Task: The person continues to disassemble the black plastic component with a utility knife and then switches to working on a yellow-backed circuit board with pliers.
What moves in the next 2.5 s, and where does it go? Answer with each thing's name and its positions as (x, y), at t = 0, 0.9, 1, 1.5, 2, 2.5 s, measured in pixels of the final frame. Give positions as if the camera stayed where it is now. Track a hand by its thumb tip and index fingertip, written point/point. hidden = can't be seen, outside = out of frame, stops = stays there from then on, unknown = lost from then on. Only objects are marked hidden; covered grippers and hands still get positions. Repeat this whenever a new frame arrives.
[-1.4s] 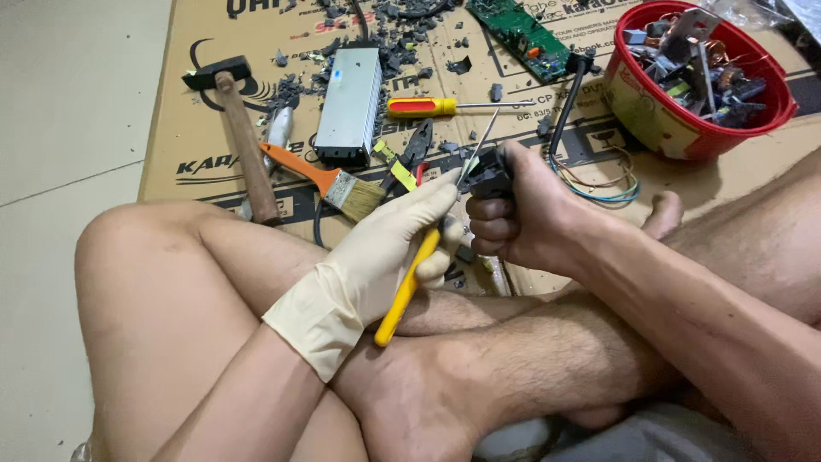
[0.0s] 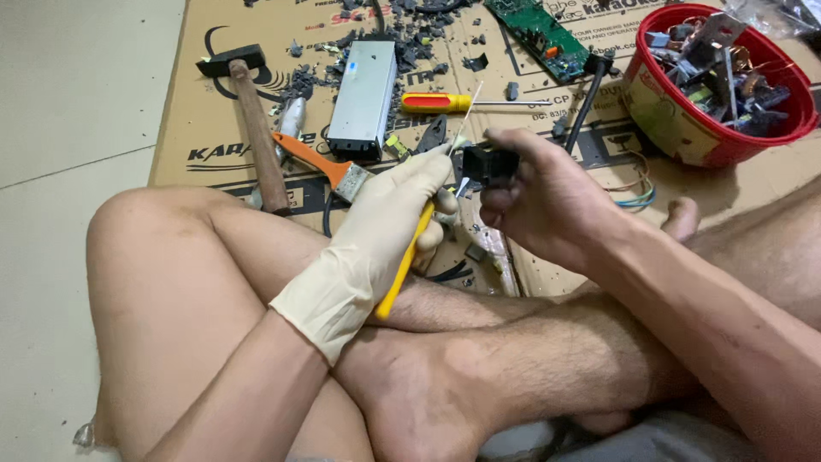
black plastic component with yellow tape: (489, 164) (476, 152) (481, 156) (477, 156) (484, 157) (505, 193)
left hand: (442, 161)/(450, 147) (454, 169)/(458, 143) (455, 171)/(469, 142) (436, 166)/(457, 192) (448, 180)/(451, 152) (421, 167)/(439, 186)
right hand: (490, 129)/(480, 158) (487, 139)/(483, 146) (491, 134)/(505, 151) (488, 143)/(482, 152) (493, 133)/(486, 149) (466, 171)/(454, 161)

